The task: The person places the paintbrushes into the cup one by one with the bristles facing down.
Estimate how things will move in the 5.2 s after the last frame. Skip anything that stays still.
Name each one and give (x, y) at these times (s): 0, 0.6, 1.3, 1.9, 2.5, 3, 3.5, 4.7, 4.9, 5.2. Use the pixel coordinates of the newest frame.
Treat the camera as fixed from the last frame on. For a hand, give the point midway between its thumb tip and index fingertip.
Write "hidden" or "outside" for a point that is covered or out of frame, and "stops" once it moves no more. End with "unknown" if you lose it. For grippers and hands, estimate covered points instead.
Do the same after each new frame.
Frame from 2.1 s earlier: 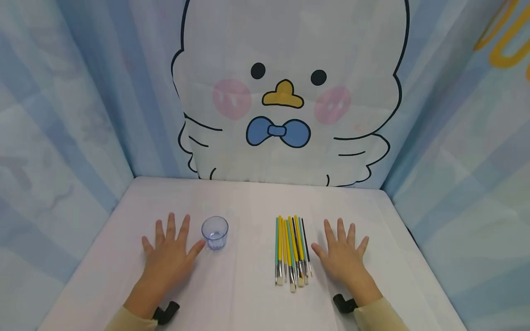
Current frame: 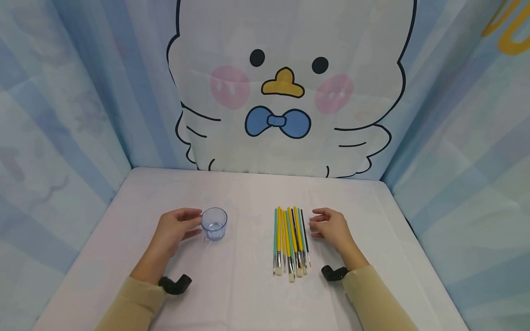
thin black paintbrush: (306, 236) (306, 236) (306, 235) (306, 235) (306, 236) (308, 234) (297, 222) (239, 199) (230, 193) (220, 191)
right hand: (312, 216) (306, 220) (304, 221) (304, 221) (305, 222) (306, 218) (298, 202) (243, 183) (235, 180) (224, 176)

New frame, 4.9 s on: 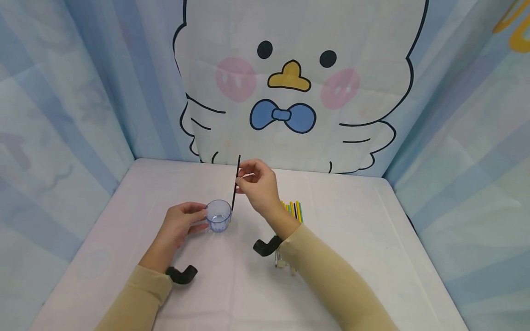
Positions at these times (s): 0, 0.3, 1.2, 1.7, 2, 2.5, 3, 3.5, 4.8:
thin black paintbrush: (235, 187) (225, 185) (211, 197) stops
right hand: (240, 174) (229, 170) (213, 185) (212, 186) (214, 186) (232, 186) (250, 187) (268, 190) (305, 206)

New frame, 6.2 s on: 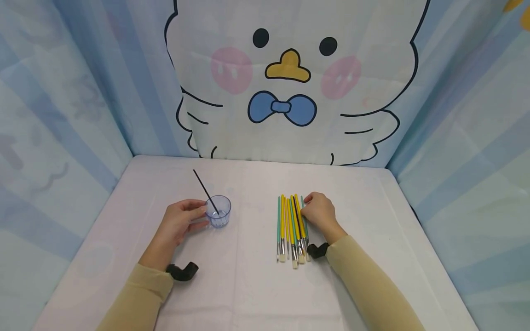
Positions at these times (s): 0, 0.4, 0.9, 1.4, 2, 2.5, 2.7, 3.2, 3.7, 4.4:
thin green paintbrush: (306, 224) (309, 224) (306, 220) (292, 210) (274, 201) (259, 191) (251, 186) (233, 178) (223, 188) (213, 191)
right hand: (306, 207) (306, 206) (303, 201) (292, 190) (277, 180) (263, 171) (257, 167) (240, 159) (226, 170) (214, 178)

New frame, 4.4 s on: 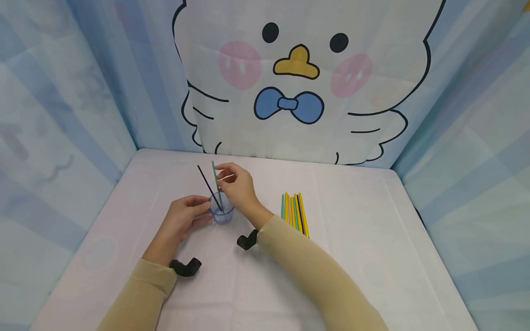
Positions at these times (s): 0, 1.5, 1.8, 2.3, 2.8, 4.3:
right hand: (219, 175) (250, 182) (261, 183) (281, 187) (292, 191) (304, 208)

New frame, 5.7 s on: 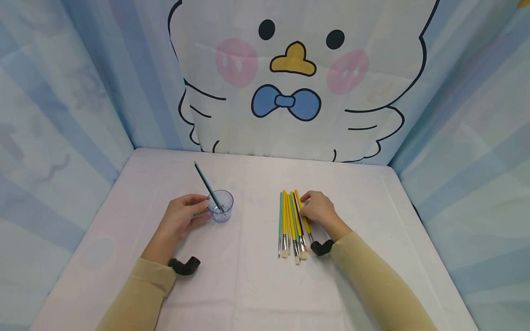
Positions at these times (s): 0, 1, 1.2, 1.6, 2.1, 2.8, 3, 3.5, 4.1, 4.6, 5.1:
yellow paintbrush: (306, 221) (291, 202) (285, 196) (268, 186) (252, 174) (230, 169) (226, 175) (219, 181) (212, 181) stops
right hand: (303, 207) (288, 187) (283, 183) (269, 172) (255, 160) (233, 157) (229, 161) (220, 170) (219, 173) (231, 174) (249, 173)

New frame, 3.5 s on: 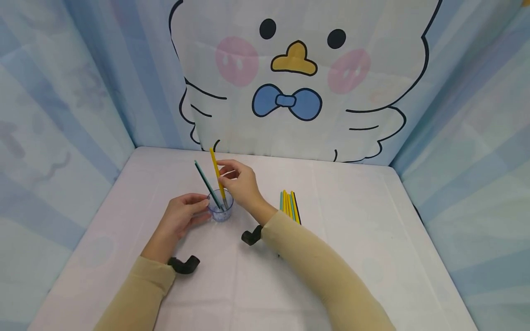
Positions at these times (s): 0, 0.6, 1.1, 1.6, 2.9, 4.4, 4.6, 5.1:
thin black paintbrush: (297, 209) (297, 209) (297, 209) (297, 209) (297, 209) (303, 222) (305, 223) (308, 222)
right hand: (220, 170) (220, 172) (231, 173) (249, 172) (295, 184) (300, 205) stops

